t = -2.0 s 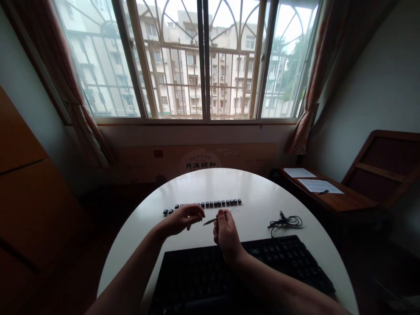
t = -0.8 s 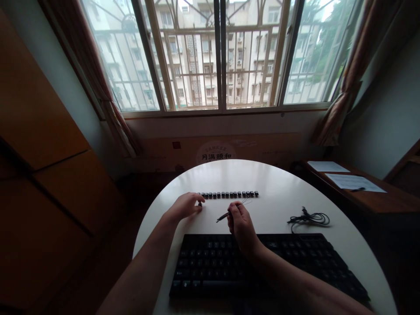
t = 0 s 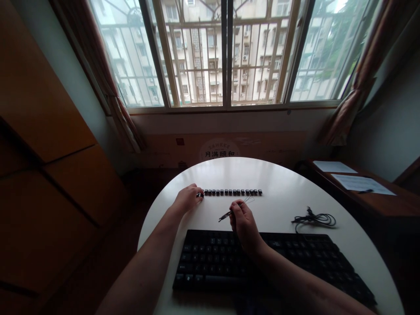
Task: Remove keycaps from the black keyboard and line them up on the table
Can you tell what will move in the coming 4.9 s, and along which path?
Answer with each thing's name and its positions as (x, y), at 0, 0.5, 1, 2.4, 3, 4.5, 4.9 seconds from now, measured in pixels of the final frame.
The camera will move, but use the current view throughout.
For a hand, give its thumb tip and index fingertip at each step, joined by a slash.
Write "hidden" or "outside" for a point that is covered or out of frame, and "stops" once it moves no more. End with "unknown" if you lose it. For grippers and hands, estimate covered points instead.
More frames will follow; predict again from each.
wire keycap puller: (235, 209) (235, 209) (235, 209) (234, 209) (225, 218) (230, 215) (236, 208)
black keycap: hidden hidden hidden hidden hidden (217, 228) (222, 218)
left hand: (201, 198)/(204, 195) (201, 197)/(203, 194) (193, 189)/(196, 186) (201, 197)/(203, 193) (224, 216)/(217, 221) (217, 236)/(211, 228) (225, 214)/(225, 215)
right hand: (231, 202)/(233, 209) (232, 202)/(232, 209) (231, 202)/(233, 210) (231, 202)/(232, 210) (216, 224)/(218, 227) (228, 209)/(228, 216) (236, 198)/(236, 208)

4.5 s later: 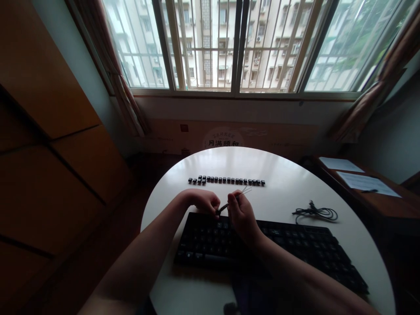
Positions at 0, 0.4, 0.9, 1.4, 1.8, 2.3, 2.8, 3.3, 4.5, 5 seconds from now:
wire keycap puller: (232, 201) (238, 195) stops
black keycap: (218, 213) (223, 203) (223, 205) (220, 201) (209, 172) (205, 173) (210, 186) (210, 186) (208, 181) (208, 183)
left hand: (217, 220)/(211, 212) (226, 200)/(226, 201) (224, 206)/(225, 203) (221, 202)/(226, 200) (209, 172)/(212, 172) (208, 174)/(208, 172) (209, 188)/(214, 187) (209, 188)/(212, 185) (207, 183)/(209, 178) (199, 174)/(201, 172)
right hand: (229, 195)/(229, 202) (239, 185)/(237, 195) (236, 188)/(234, 196) stops

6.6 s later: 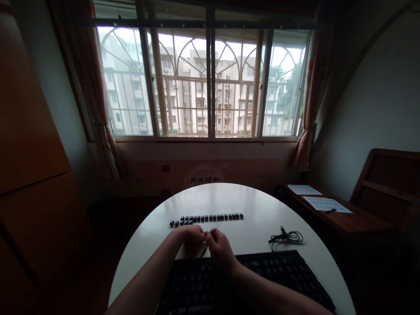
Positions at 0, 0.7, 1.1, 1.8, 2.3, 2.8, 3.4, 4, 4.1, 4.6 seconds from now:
wire keycap puller: (210, 239) (213, 242) (217, 246) (214, 254) (219, 243) (226, 233) (229, 231) stops
black keycap: hidden hidden hidden hidden (205, 259) (212, 240) (218, 231) (204, 216) (200, 216) (201, 225)
left hand: (204, 242)/(200, 249) (208, 243)/(203, 250) (210, 251)/(205, 253) (208, 251)/(205, 251) (211, 246)/(204, 251) (216, 229)/(213, 232) (218, 234)/(220, 234) (205, 214)/(206, 220) (202, 213)/(202, 217) (203, 228)/(204, 225)
right hand: (206, 232)/(207, 241) (208, 239)/(210, 244) (208, 254)/(212, 259) (205, 262)/(207, 266) (214, 241)/(215, 249) (223, 225)/(227, 232) (226, 223)/(228, 229) (228, 222)/(231, 228) stops

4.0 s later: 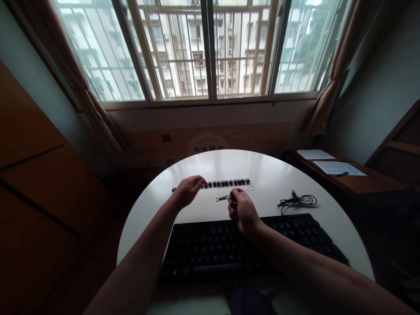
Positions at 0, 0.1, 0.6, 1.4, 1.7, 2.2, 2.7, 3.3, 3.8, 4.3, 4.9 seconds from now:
black keycap: (203, 183) (199, 183) (201, 191) (201, 197) (201, 196) (199, 192) stops
left hand: (204, 181)/(206, 186) (201, 180)/(202, 184) (203, 194)/(204, 192) (199, 196)/(202, 191) (199, 196)/(201, 194) (201, 196)/(202, 195) (199, 194)/(201, 192) (197, 192)/(199, 190) (198, 191)/(199, 188) (183, 183)/(186, 178) (195, 211)/(203, 215)

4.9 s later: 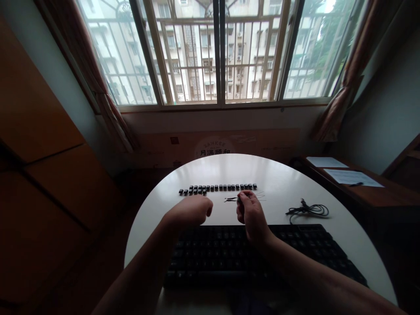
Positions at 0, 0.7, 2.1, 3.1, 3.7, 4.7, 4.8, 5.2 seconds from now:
wire keycap puller: (243, 199) (266, 197) (228, 226) (253, 203) (263, 198) (259, 205) stops
black keycap: hidden hidden hidden (235, 207) (223, 185) (214, 186) (213, 188) (212, 188)
left hand: (202, 212)/(210, 216) (214, 217)/(212, 222) (223, 224)/(212, 224) (236, 214)/(237, 209) (223, 189)/(224, 187) (214, 190)/(216, 190) stops
right hand: (238, 191)/(241, 197) (262, 195)/(255, 199) (219, 233)/(222, 234) (248, 200)/(247, 207) (255, 197)/(255, 202) (253, 203)/(252, 213) stops

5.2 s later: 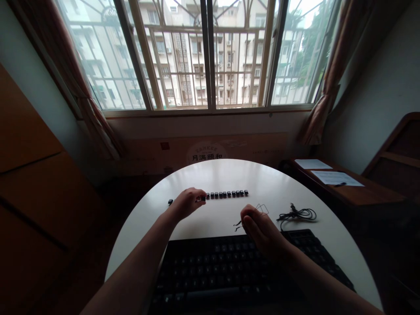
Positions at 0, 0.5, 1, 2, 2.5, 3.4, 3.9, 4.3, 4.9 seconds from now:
wire keycap puller: (250, 218) (249, 219) (248, 219) (248, 219) (248, 220) (248, 220) (248, 220) (248, 221) (235, 230)
left hand: (204, 202)/(207, 199) (203, 206)/(205, 204) (201, 206)/(204, 202) (199, 203)/(201, 199) (188, 189)/(190, 184) (199, 202)/(203, 199) (199, 202)/(203, 199) (195, 195)/(196, 191) (228, 230)/(211, 233)
right hand: (243, 217)/(243, 225) (241, 220)/(243, 228) (240, 221)/(241, 227) (240, 222)/(242, 228) (240, 222)/(242, 229) (240, 222)/(242, 228) (240, 222)/(242, 229) (240, 223)/(242, 229) (226, 233)/(227, 239)

